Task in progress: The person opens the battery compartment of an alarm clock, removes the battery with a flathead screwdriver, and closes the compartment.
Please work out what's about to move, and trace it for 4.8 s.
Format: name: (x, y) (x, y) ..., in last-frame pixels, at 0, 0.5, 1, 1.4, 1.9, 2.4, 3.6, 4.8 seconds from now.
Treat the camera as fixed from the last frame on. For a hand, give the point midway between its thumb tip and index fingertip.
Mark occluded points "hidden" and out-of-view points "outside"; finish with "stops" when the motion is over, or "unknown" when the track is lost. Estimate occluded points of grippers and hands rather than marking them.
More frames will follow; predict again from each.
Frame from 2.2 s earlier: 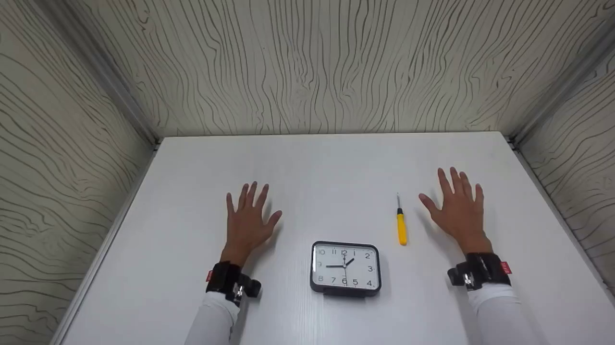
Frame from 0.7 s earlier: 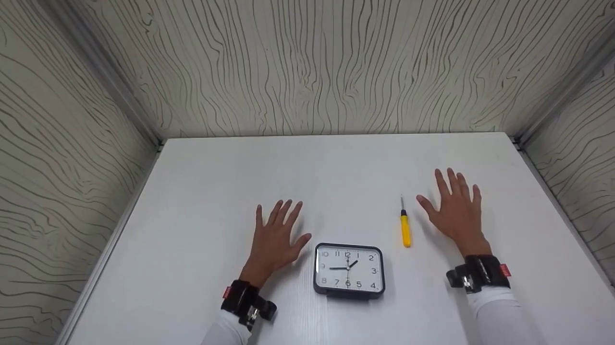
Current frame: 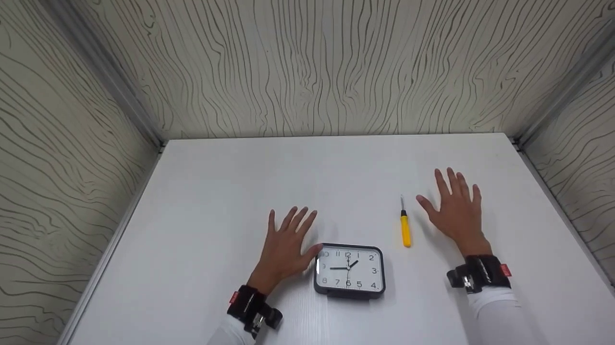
black rectangular alarm clock: (349, 270) (349, 270) (349, 270) (349, 270) (349, 270) (349, 270) (348, 269) (346, 255)
left hand: (326, 235) (337, 245) (353, 262) (358, 270) (367, 279) (369, 284) (364, 279) (357, 265)

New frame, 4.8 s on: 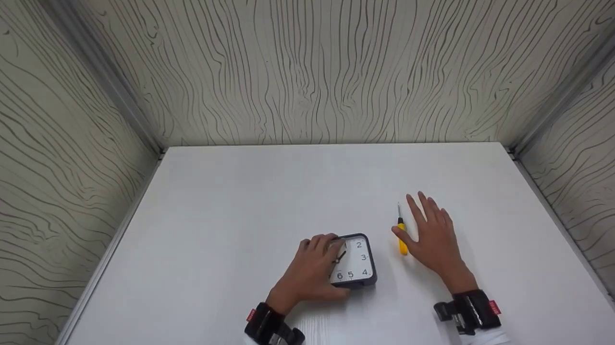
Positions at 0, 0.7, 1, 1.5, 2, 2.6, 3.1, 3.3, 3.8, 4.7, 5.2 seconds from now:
black rectangular alarm clock: (343, 263) (342, 254) (343, 250) (342, 244) (341, 239) (342, 233) (345, 229) (346, 227) (348, 219) stops
left hand: (354, 272) (349, 264) (348, 260) (346, 255) (343, 248) (344, 242) (345, 237) (346, 235) (349, 228) (343, 223) (341, 222)
right hand: (408, 221) (401, 228) (397, 231) (390, 235) (384, 238) (376, 238) (371, 238) (372, 237) (371, 232) (364, 233) (361, 234)

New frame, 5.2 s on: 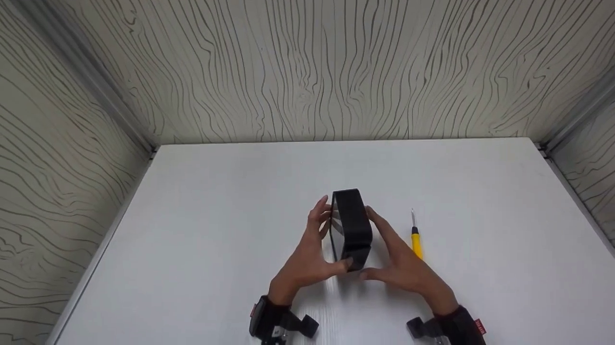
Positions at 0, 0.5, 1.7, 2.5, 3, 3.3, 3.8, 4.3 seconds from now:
black rectangular alarm clock: (351, 231) (354, 232) (354, 231) (361, 227) (358, 233) (356, 238) stops
right hand: (370, 249) (369, 253) (373, 250) (385, 243) (385, 246) stops

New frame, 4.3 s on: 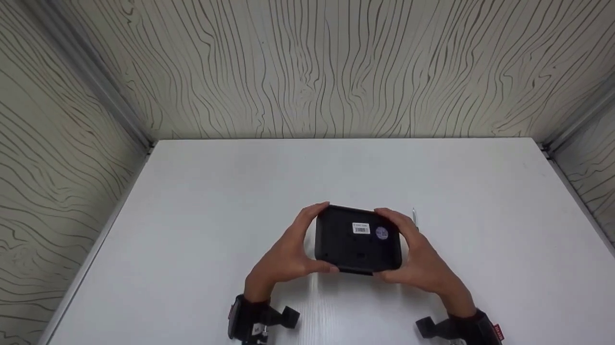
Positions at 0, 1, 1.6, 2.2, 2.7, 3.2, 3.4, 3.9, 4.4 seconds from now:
left hand: (341, 244) (339, 248) (337, 251) (336, 253) stops
right hand: (384, 250) (384, 252) (381, 253) (378, 254) (377, 255) stops

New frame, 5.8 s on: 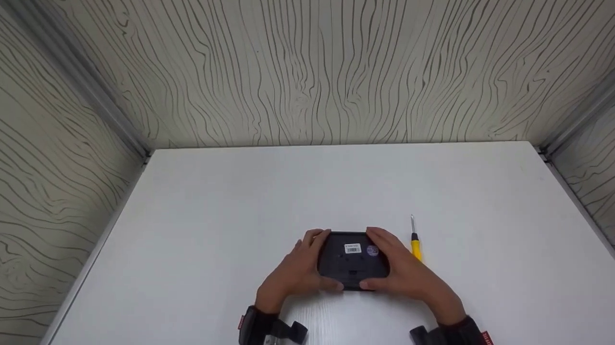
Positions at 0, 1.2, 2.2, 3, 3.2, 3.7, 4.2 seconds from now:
right hand: (369, 264) (369, 264) (370, 263) (366, 267) (363, 268) (359, 272) (360, 278)

